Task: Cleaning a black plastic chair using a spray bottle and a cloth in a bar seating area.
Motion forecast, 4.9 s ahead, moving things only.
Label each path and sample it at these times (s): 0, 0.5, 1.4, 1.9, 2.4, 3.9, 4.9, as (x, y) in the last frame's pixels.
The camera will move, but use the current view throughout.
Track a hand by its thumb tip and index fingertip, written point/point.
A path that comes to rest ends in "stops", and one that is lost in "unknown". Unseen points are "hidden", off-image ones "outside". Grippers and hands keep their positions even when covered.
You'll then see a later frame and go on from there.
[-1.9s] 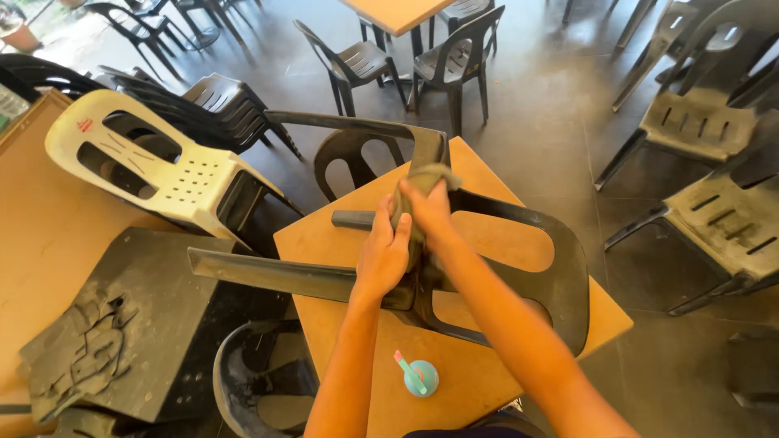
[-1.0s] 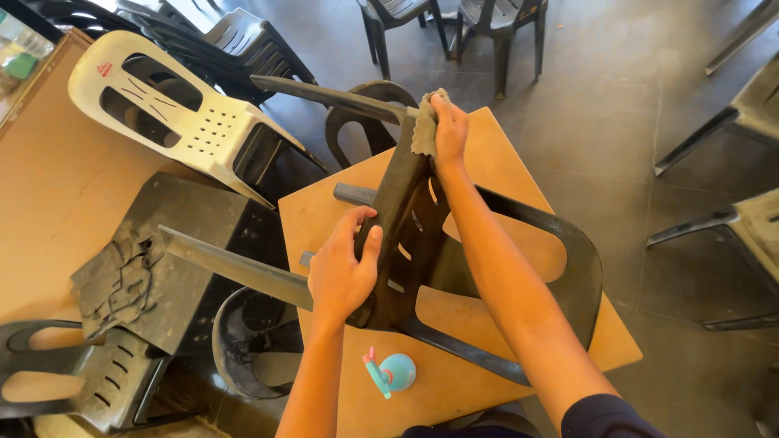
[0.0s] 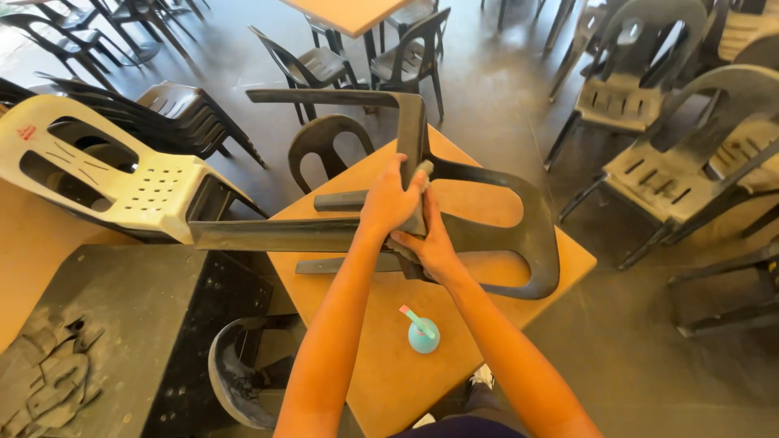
black plastic chair: (420, 219) (413, 211) (452, 208) (466, 212) (466, 217) (393, 209) (348, 248)
grey cleaning cloth: (414, 225) (421, 212) (425, 221) (459, 163) (433, 253) (432, 291) (493, 284)
left hand: (422, 173)/(404, 159) (417, 170)/(400, 159) (433, 218)/(402, 188) (434, 212)/(414, 186) (421, 205)/(402, 191) (375, 218)/(372, 192) (450, 312)/(442, 320)
right hand: (381, 236)/(423, 184) (407, 208)/(427, 197) (416, 221)/(423, 208) (444, 182)/(451, 157) (406, 263)/(415, 234) (419, 299)/(415, 289) (488, 312)/(481, 290)

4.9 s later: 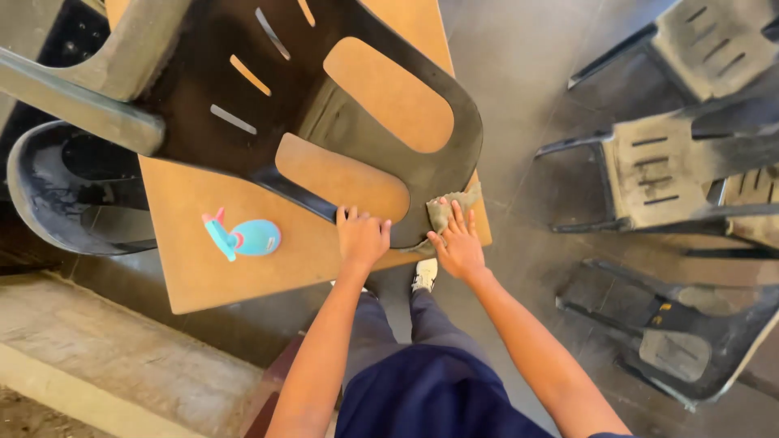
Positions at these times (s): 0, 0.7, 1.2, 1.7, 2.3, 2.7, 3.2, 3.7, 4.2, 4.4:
black plastic chair: (292, 109) (339, 140) (322, 141) (322, 136) (349, 129) (341, 132) (330, 139) (431, 91) (421, 66) (419, 48)
grey cleaning cloth: (450, 209) (362, 150) (441, 216) (471, 178) (428, 82) (461, 133) (467, 171) (514, 24) outside outside
left hand: (389, 223)/(379, 227) (411, 267)/(399, 273) (405, 241)/(402, 246) (430, 178)/(423, 174) (450, 176)/(443, 185) (450, 184)/(442, 189) (444, 190)/(436, 183) (494, 59)/(498, 52) outside outside
right hand: (430, 236)/(435, 210) (315, 159)/(336, 122) (415, 246)/(413, 223) (473, 195)/(470, 180) (412, 84)/(393, 67) (457, 129)/(462, 116) (467, 159)/(477, 156) (515, 25)/(511, 1) outside outside

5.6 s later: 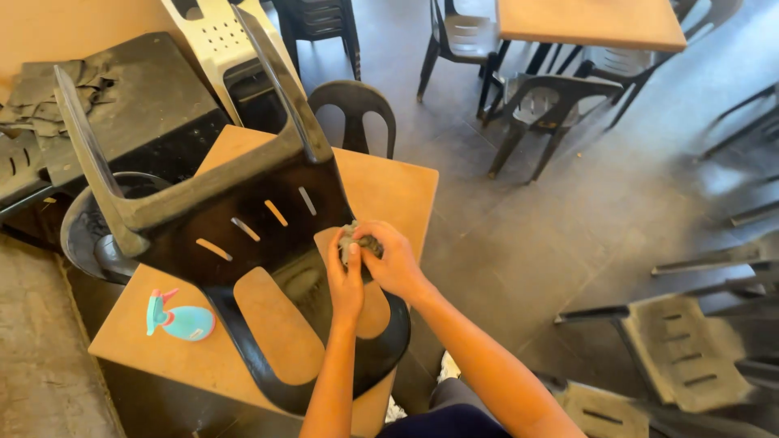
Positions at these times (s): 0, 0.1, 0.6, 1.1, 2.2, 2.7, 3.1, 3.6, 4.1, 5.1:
black plastic chair: (280, 249) (280, 249) (280, 249) (280, 249) (232, 200) (223, 216) (220, 213) (227, 228) (227, 219) (282, 229)
grey cleaning cloth: (357, 243) (361, 255) (308, 306) (190, 245) (122, 82) (160, 186) (146, 161) (147, 180) (191, 237) (239, 179)
left hand: (356, 244)/(343, 227) (359, 255)/(356, 242) (270, 290)/(296, 308) (172, 293)/(153, 264) (133, 91)/(126, 91) (160, 189)/(157, 198) (154, 170)/(145, 170) (142, 187)/(154, 188) (185, 243)/(197, 238) (237, 189)/(235, 179)
right hand: (358, 250)/(353, 237) (361, 259)/(362, 248) (328, 316)/(326, 285) (208, 256)/(206, 232) (144, 160)/(166, 180) (142, 160)/(167, 175) (144, 155)/(168, 140) (168, 157)/(180, 148) (152, 166)/(167, 149) (252, 276)/(251, 304)

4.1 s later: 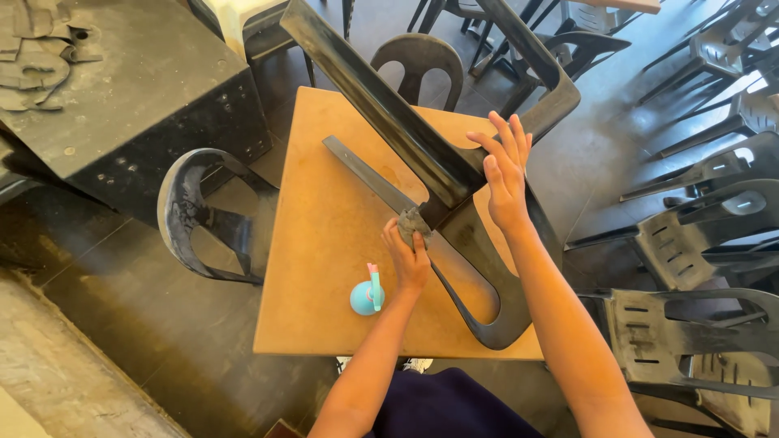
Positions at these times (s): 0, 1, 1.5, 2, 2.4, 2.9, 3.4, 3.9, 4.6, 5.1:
black plastic chair: (475, 201) (492, 204) (505, 192) (475, 181) (483, 192) (480, 188) (476, 196) (486, 205) (477, 213) (471, 206)
grey cleaning cloth: (413, 225) (514, 158) (526, 137) (521, 103) (529, 109) (491, 150) (506, 184) (574, 283) (563, 287) (550, 309)
left hand: (417, 232)/(412, 226) (521, 168)/(500, 158) (527, 146)/(512, 135) (523, 106)/(515, 90) (527, 124)/(532, 105) (492, 155)/(481, 146) (511, 185)/(497, 187) (579, 285)/(564, 279) (569, 293)/(556, 290) (560, 314)/(550, 315)
right hand: (489, 153)/(467, 132) (508, 252)/(511, 279) (551, 224)/(543, 196) (549, 197)/(528, 183) (542, 194)/(527, 185) (574, 231)/(544, 214) (584, 233)/(523, 227) (620, 255)/(547, 243) (606, 263)/(545, 244) (552, 262)/(535, 236)

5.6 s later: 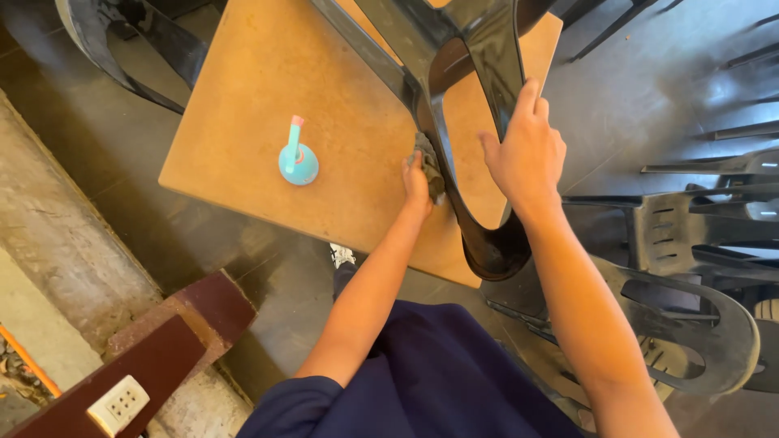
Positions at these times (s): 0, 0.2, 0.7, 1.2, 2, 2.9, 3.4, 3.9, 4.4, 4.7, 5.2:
black plastic chair: (463, 67) (463, 59) (466, 87) (454, 90) (584, 71) (615, 5) outside (568, 9) (473, 75) (463, 68) (469, 68)
grey cleaning cloth: (428, 168) (430, 175) (434, 165) (438, 164) outside outside outside (577, 12) (490, 58) (496, 88) (471, 75)
left hand: (417, 144)/(403, 154) (422, 141)/(430, 147) (446, 144)/(439, 155) (453, 158)/(436, 157) outside outside outside (562, 37)/(543, 10) (455, 172)/(451, 184) (445, 174)/(454, 174) (437, 191)/(436, 198)
right hand: (485, 139)/(536, 85) (501, 144)/(535, 90) (562, 154)/(591, 106) (502, 164)/(516, 138) outside (636, 9)/(614, 1) outside (581, 34)/(575, 20) (483, 87)/(488, 52) (497, 116)/(490, 95) (481, 87)/(467, 66)

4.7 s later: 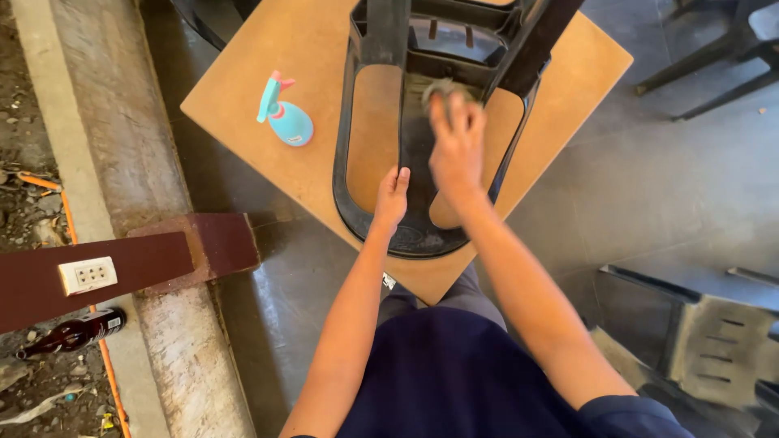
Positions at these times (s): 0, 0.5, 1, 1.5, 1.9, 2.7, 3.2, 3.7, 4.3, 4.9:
black plastic chair: (444, 73) (455, 76) (456, 79) (438, 115) (430, 130) (420, 137) (428, 128) (460, 72) (442, 53) (413, 39)
grey cleaning cloth: (444, 95) (428, 77) (443, 128) (400, 198) (418, 217) (447, 206) (444, 205) (399, 207) (351, 132) (330, 52)
left hand: (404, 171)/(415, 176) (389, 184)/(402, 195) (386, 185)/(402, 195) (380, 169)/(403, 171) (386, 192)/(379, 175) (450, 213)/(453, 211) (438, 214)/(442, 217) (395, 217)/(388, 203) (349, 135)/(349, 132) (348, 64)/(325, 43)
right hand: (444, 125)/(433, 99) (438, 92)/(422, 66) (454, 140)/(442, 132) (413, 208)/(399, 199) (399, 231)/(388, 219) (454, 198)/(446, 185) (458, 199)/(449, 201) (441, 166)/(461, 156) (476, 111)/(506, 105) (494, 65)/(517, 68)

